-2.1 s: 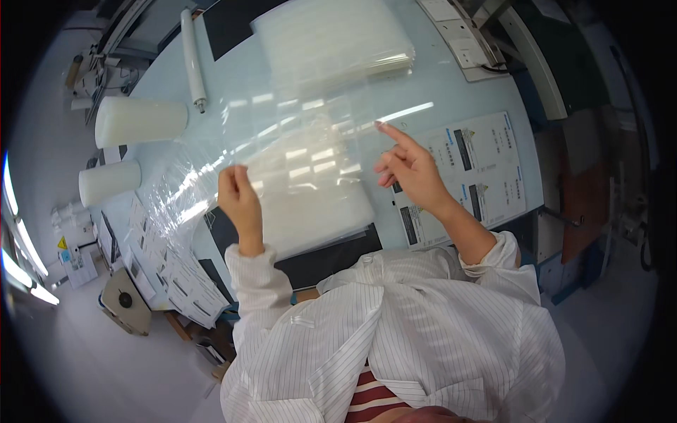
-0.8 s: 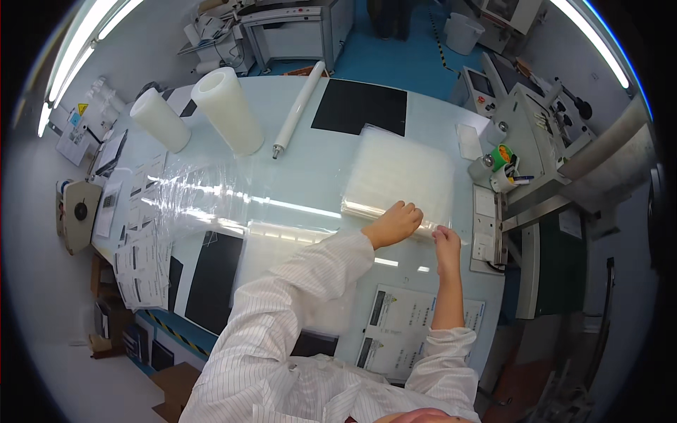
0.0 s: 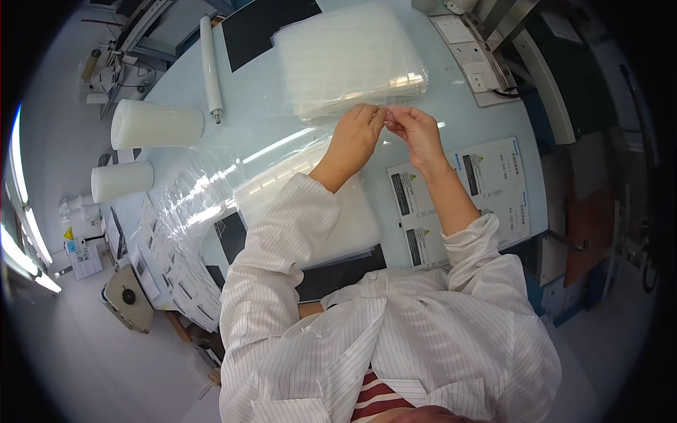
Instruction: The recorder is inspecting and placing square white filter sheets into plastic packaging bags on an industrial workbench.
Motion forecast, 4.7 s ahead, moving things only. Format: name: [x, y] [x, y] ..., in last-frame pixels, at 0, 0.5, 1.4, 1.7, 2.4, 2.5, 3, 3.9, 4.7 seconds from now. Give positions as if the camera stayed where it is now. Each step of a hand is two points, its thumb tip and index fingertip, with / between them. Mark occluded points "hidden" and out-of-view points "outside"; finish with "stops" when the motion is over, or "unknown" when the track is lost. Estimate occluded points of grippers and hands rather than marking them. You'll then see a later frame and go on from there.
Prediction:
clear plastic sheet: [341, 66] [345, 69] [347, 64] [344, 65] [337, 76] [348, 74] [352, 88] [301, 209] [316, 208]
thin transparent film: hidden hidden [347, 64] [344, 65] [177, 106] [159, 157] [182, 211] [194, 203] hidden
left hand: [380, 126]/[387, 110] [384, 126]/[386, 117] [370, 102]/[369, 95] [363, 97]/[361, 91] [117, 178]/[120, 168] [112, 212]/[116, 202] [218, 192]/[220, 185] [252, 242]/[252, 247] [391, 115]/[393, 101]
right hand: [396, 108]/[389, 111] [393, 113]/[387, 111] [389, 92]/[385, 96] [390, 81]/[382, 92] [409, 90]/[404, 92] [415, 90]/[409, 91] [419, 86]/[413, 88] [358, 208]/[363, 192] [411, 104]/[411, 108]

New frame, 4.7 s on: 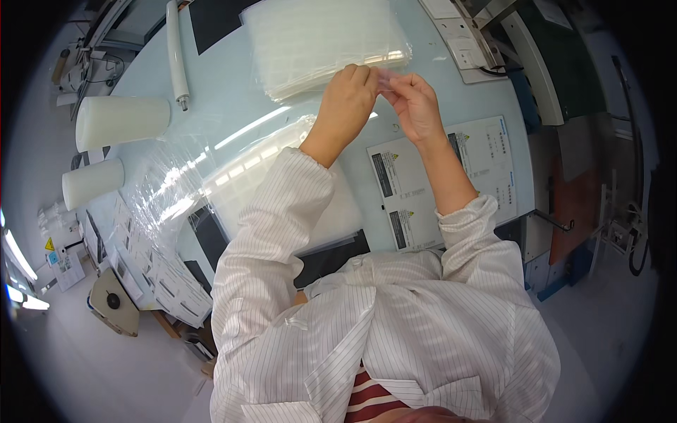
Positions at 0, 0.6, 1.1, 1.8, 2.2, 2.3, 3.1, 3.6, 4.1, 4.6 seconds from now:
clear plastic sheet: [324, 48] [335, 42] [330, 53] [330, 89] [275, 191] [280, 195] [297, 194] stops
thin transparent film: [324, 48] [326, 32] [115, 154] [154, 212] hidden hidden hidden hidden hidden hidden
left hand: [374, 91]/[376, 76] [319, 37]/[322, 38] [75, 206]/[83, 199] [258, 97]/[261, 105] [226, 234]/[228, 234] [234, 244]/[235, 245] [352, 75]/[351, 56] [368, 79]/[369, 57] [358, 89]/[367, 76] [353, 87]/[360, 82]
right hand: [396, 78]/[395, 83] [384, 72]/[376, 76] [405, 68]/[403, 75] [405, 95]/[403, 79] [353, 200]/[346, 172] [349, 212]/[344, 187] [399, 54]/[409, 49] [386, 68]/[381, 64] [385, 77]/[373, 78] [386, 80]/[370, 76]

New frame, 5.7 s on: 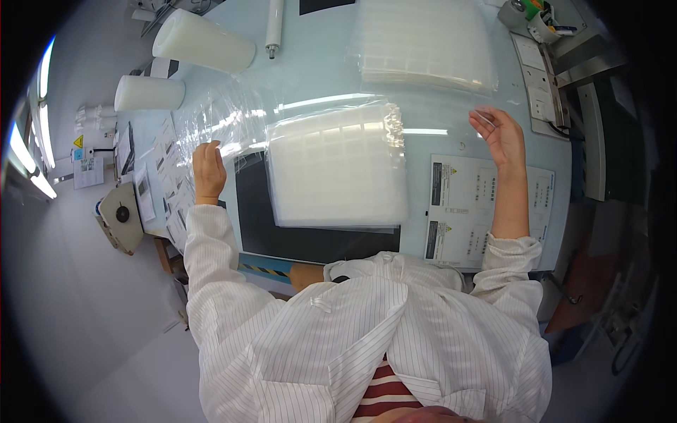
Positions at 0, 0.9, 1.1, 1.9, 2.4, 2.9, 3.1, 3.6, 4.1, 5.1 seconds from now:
clear plastic sheet: [425, 66] [408, 75] [427, 74] [338, 170] [354, 171] [354, 171] [354, 171] [354, 171] [354, 171] hidden
clear plastic sheet: hidden hidden hidden [419, 42] [427, 42] [423, 46] [428, 48] [428, 47] [420, 64] [337, 142]
thin transparent film: [220, 118] [208, 154] hidden hidden hidden hidden hidden hidden hidden hidden
thin transparent film: hidden hidden hidden hidden hidden hidden [428, 48] [393, 2] [197, 110] [201, 148]
left hand: [214, 148]/[216, 139] [331, 85]/[329, 86] [368, 67]/[374, 80] [273, 192]/[266, 187] [441, 93]/[445, 80] [458, 83]/[460, 74] [456, 87]/[459, 81] outside [143, 140]/[148, 135] [271, 159]/[272, 165]
right hand: [492, 108]/[485, 108] [488, 124]/[492, 102] [489, 135]/[494, 107] [429, 163]/[433, 147] [477, 89]/[473, 92] [476, 93]/[469, 94] [477, 82]/[459, 77] [466, 83]/[460, 75] [483, 93]/[476, 90] [423, 175]/[421, 156]

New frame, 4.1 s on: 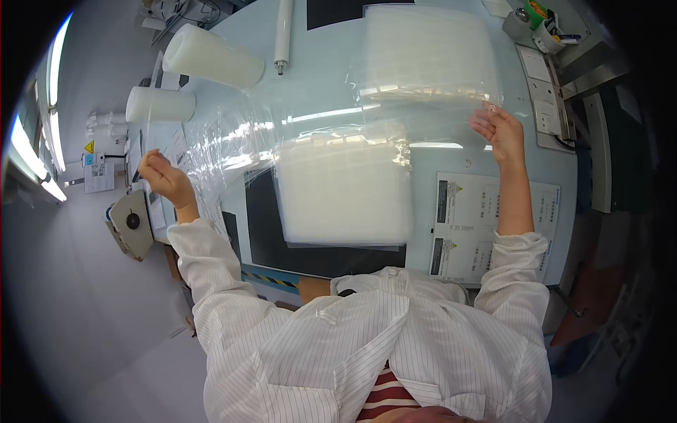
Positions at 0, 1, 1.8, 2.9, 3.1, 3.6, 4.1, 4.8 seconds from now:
clear plastic sheet: [426, 79] [345, 160] [351, 185] [351, 185] [351, 185] [351, 185] [351, 185] hidden
clear plastic sheet: hidden [419, 66] [437, 72] [433, 65] [437, 68] [425, 69] [392, 117] [392, 189]
clear plastic sheet: hidden hidden hidden hidden hidden hidden [419, 55] [438, 58]
thin transparent film: [206, 127] [212, 164] hidden hidden hidden hidden hidden hidden
thin transparent film: hidden hidden [434, 71] [223, 50] [211, 109] [212, 154] [212, 154] hidden
left hand: [154, 155]/[159, 150] [280, 177]/[281, 182] [460, 122]/[466, 103] [160, 72]/[172, 72] [159, 135]/[168, 133] [275, 113]/[279, 106] [326, 98]/[325, 101] [343, 130]/[343, 118]
right hand: [489, 108]/[482, 105] [429, 194]/[427, 174] [480, 112]/[476, 114] [486, 113]/[479, 115] [496, 111]/[490, 111] [490, 118]/[483, 111] [470, 151]/[473, 126] [500, 97]/[503, 89]

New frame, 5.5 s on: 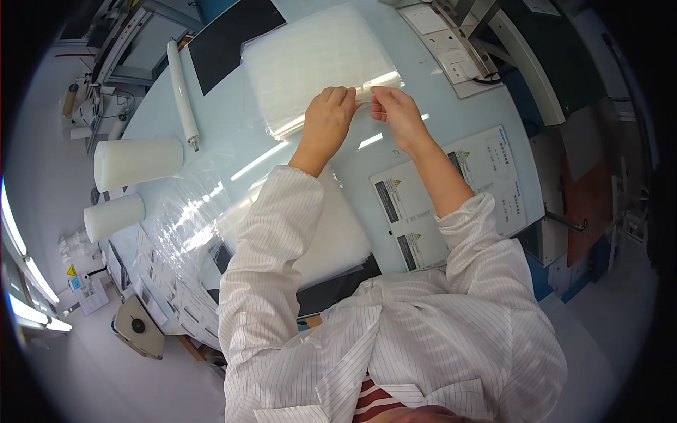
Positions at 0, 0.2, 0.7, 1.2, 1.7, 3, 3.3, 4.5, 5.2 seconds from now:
clear plastic sheet: [317, 69] [314, 75] [313, 83] [318, 85] [328, 97] [298, 229] stops
clear plastic sheet: hidden hidden hidden hidden hidden [318, 86] [319, 69] [321, 86] [330, 92]
thin transparent film: hidden [315, 75] [314, 84] [257, 71] [168, 228] [184, 239] hidden hidden hidden
thin transparent film: hidden hidden hidden hidden hidden hidden hidden [328, 94] [137, 212]
left hand: [356, 107]/[353, 92] [359, 119]/[360, 109] [357, 128]/[361, 120] [201, 97]/[215, 94] [137, 252]/[137, 245] [236, 267]/[230, 270] [296, 153]/[291, 146] [370, 118]/[370, 108] [109, 260]/[116, 252]
right hand: [380, 91]/[370, 90] [376, 98]/[360, 96] [378, 109]/[360, 104] [380, 110]/[367, 112] [409, 96]/[400, 96] [366, 172]/[367, 159] [398, 76]/[398, 73] [389, 102]/[379, 106] [403, 102]/[403, 106]

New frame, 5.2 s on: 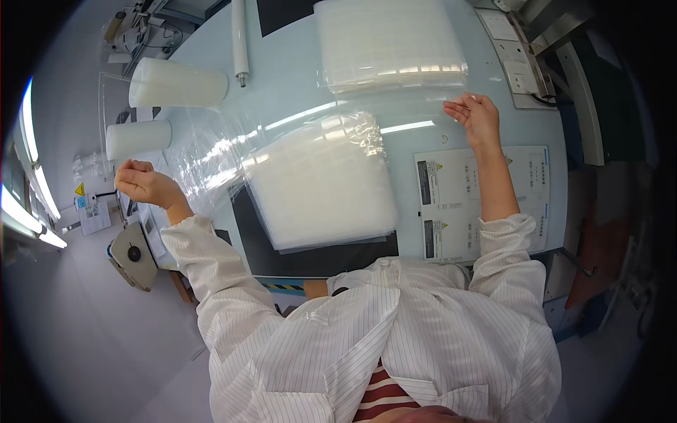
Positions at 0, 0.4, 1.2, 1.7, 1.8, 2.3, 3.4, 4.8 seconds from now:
clear plastic sheet: [394, 63] [392, 69] [365, 52] [317, 185] [333, 182] stops
clear plastic sheet: hidden hidden hidden [374, 46] [374, 46] [387, 47] [390, 54] [385, 90]
thin transparent film: [169, 127] [196, 163] [189, 210] hidden hidden hidden hidden hidden
thin transparent film: hidden hidden hidden hidden hidden [388, 47] [355, 22] [200, 189]
left hand: [125, 170]/[135, 163] [236, 151]/[233, 132] [282, 91]/[290, 94] [267, 226]/[263, 227] [264, 221]/[255, 221] [415, 94]/[416, 76] [306, 24]/[312, 27] [329, 88]/[315, 96]
right hand: [466, 92]/[464, 96] [462, 87]/[459, 84] [469, 99]/[481, 60] [377, 212]/[381, 185] [391, 184]/[396, 161] [453, 80]/[449, 83] [437, 87]/[427, 86] [467, 109]/[457, 86]

